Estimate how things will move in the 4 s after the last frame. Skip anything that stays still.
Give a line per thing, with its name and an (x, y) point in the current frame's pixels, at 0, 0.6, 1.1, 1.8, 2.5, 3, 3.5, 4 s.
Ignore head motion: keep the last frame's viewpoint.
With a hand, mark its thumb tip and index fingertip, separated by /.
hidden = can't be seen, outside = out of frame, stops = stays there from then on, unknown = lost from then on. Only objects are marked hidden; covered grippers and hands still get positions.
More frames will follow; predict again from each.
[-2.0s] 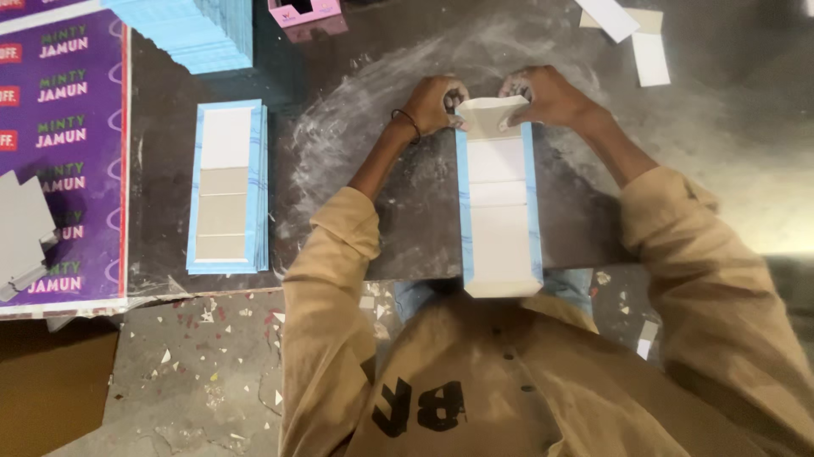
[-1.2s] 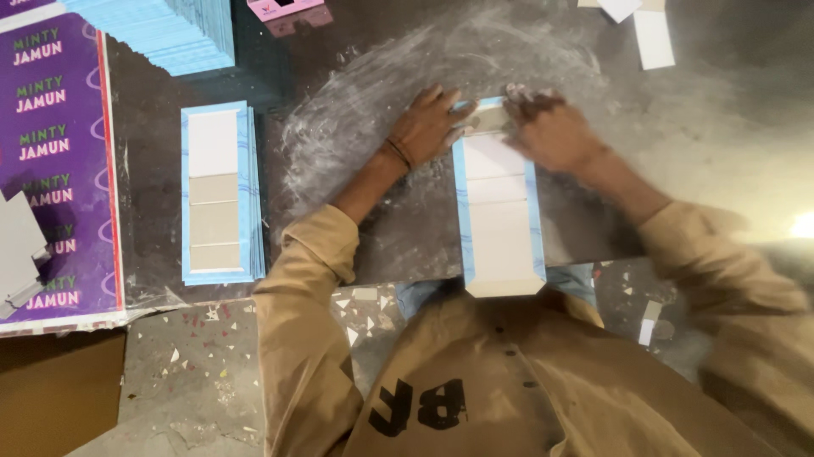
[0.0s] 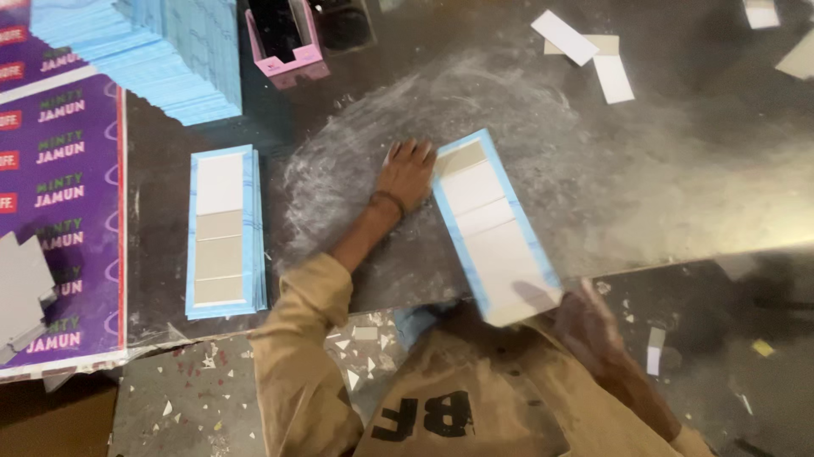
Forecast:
blue-edged cardboard cover: (495, 228) (506, 205) (495, 220) (490, 214) (491, 216) (488, 216) (495, 225) (497, 235)
left hand: (427, 171)/(431, 153) (459, 224)/(448, 203) (467, 161)/(459, 141) (453, 162)/(436, 148) (444, 157)/(423, 124) (436, 143)/(435, 136) (447, 155)/(446, 138) (448, 168)/(461, 151)
right hand: (579, 281)/(538, 285) (558, 154)/(552, 148) (511, 152)/(512, 127) (502, 149)/(503, 129) (505, 143)/(505, 127) (506, 143)/(504, 126) (507, 152)/(502, 135) (505, 161)/(504, 142)

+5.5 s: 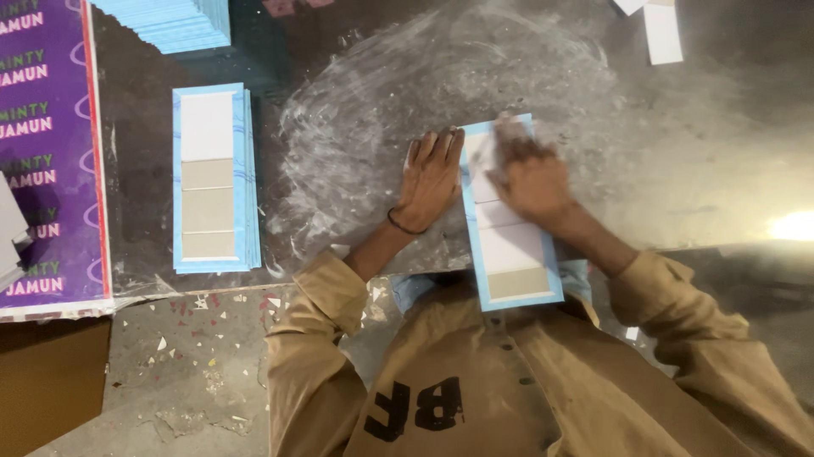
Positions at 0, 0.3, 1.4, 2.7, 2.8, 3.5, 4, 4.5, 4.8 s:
blue-edged cardboard cover: (509, 213) (500, 223) (284, 176) (180, 151) (165, 151) (221, 185) (215, 186) stops
left hand: (453, 165)/(458, 130) (454, 181)/(437, 135) (294, 230)/(297, 227) (218, 135)/(124, 121) (211, 142)/(108, 125) (262, 174)/(178, 133) (273, 120)/(208, 74) (250, 113)/(200, 78) (245, 119)/(182, 83)
right hand: (490, 174)/(504, 127) (535, 183)/(552, 145) (465, 259)/(445, 235) (476, 259)/(467, 233) (477, 261)/(468, 236) (475, 262)/(466, 238) (477, 256)/(473, 234) (478, 267)/(469, 247) (478, 267)/(473, 243)

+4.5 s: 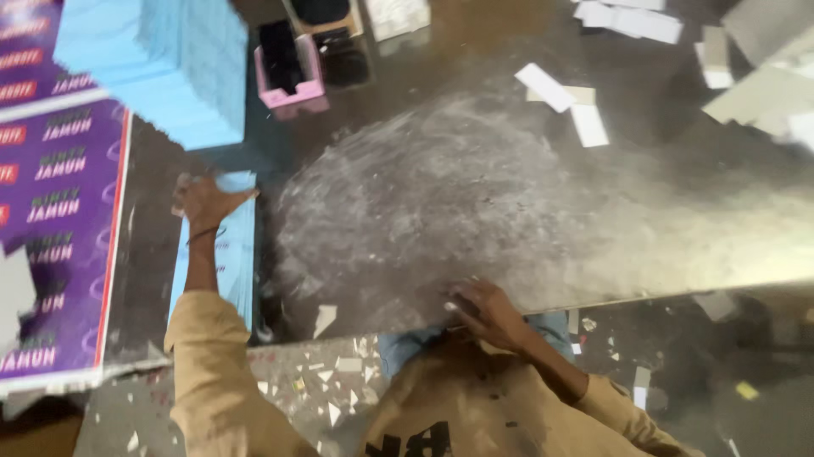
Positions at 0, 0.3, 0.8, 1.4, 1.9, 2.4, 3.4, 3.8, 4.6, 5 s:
small white box of powder: (397, 15) (397, 15) (397, 15) (397, 15) (397, 15) (397, 15) (397, 15) (397, 15) (491, 132) (492, 142)
left hand: (256, 187)/(218, 161) (252, 192)/(203, 165) (249, 196)/(195, 172) (408, 280)/(384, 227) (417, 275)/(387, 241) (416, 272)/(385, 239) (412, 276)/(382, 246) (404, 284)/(377, 260) (412, 273)/(393, 249) (411, 276)/(392, 252)
right hand: (451, 306)/(443, 289) (451, 306)/(446, 285) (449, 309)/(445, 292) (474, 298)/(463, 285) (525, 271)/(529, 251) (522, 268)/(526, 248) (493, 225)/(475, 182) (418, 33)/outside (543, 177)/(529, 162) (551, 185)/(539, 173)

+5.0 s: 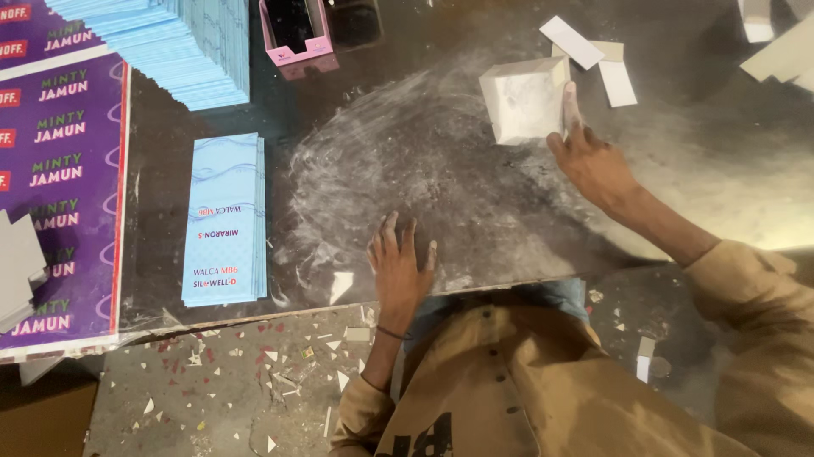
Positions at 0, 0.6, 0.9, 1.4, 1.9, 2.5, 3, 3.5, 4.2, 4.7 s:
small white box of powder: (525, 100) (540, 103) (634, 106) outside hidden hidden hidden hidden hidden hidden
left hand: (431, 244)/(411, 219) (430, 246)/(409, 220) (432, 247)/(410, 222) (435, 246)/(416, 220) (434, 243)/(410, 215) (465, 245)/(433, 205) (553, 213)/(567, 168) (436, 234)/(419, 189) (395, 242)/(374, 220) (458, 254)/(444, 223)
right hand: (579, 150)/(568, 137) (574, 157)/(571, 137) (632, 159)/(636, 147) outside (546, 161)/(571, 113) (565, 229)/(597, 186) (625, 187)/(663, 163) (575, 194)/(615, 156) (423, 233)/(428, 188) (613, 254)/(631, 223)

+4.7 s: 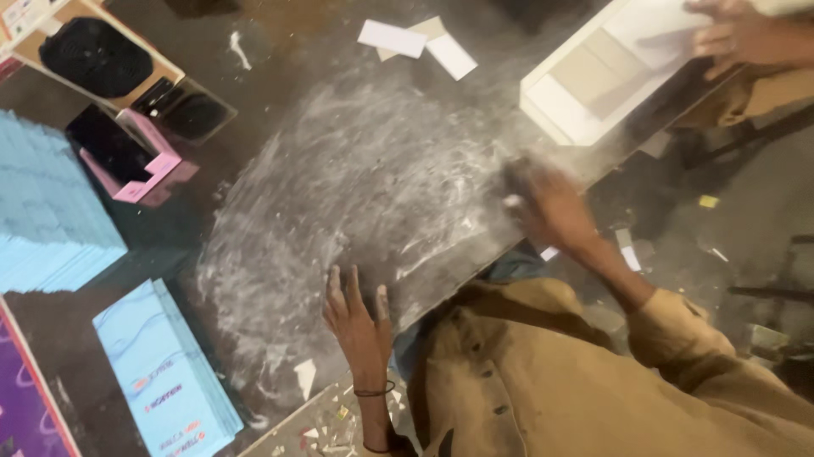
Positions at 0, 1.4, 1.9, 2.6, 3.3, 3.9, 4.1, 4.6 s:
blue-edged cardboard cover: (617, 66) (512, 170) (497, 211) (409, 208) (406, 227) (412, 235) stops
left hand: (382, 288)/(353, 267) (497, 220)/(510, 185) (467, 257)/(476, 228) (374, 224)/(361, 198) (360, 241)/(347, 214) (345, 244)/(342, 226) (353, 261)/(342, 233) (349, 266)/(341, 243)
right hand: (516, 207)/(516, 171) (606, 173)/(604, 170) (569, 187)/(567, 173) (439, 168)/(437, 152) (425, 189)/(413, 169) (418, 209)/(393, 188) (425, 205)/(407, 192) (439, 195)/(426, 173)

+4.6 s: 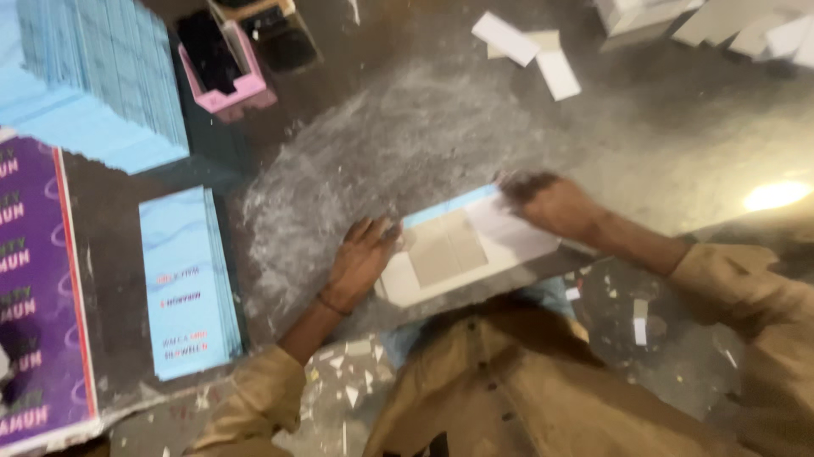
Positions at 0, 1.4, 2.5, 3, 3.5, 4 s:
blue-edged cardboard cover: (468, 240) (470, 234) (455, 226) (457, 237) (461, 253) (458, 248)
left hand: (399, 249)/(399, 225) (394, 264)/(379, 222) (451, 242)/(434, 190) (429, 238)/(420, 196) (419, 251)/(416, 215) (413, 254)/(414, 224)
right hand: (510, 215)/(504, 189) (432, 293)/(418, 277) (509, 199)/(497, 172) (485, 213)/(475, 178) (491, 226)/(489, 217) (497, 243)/(516, 218)

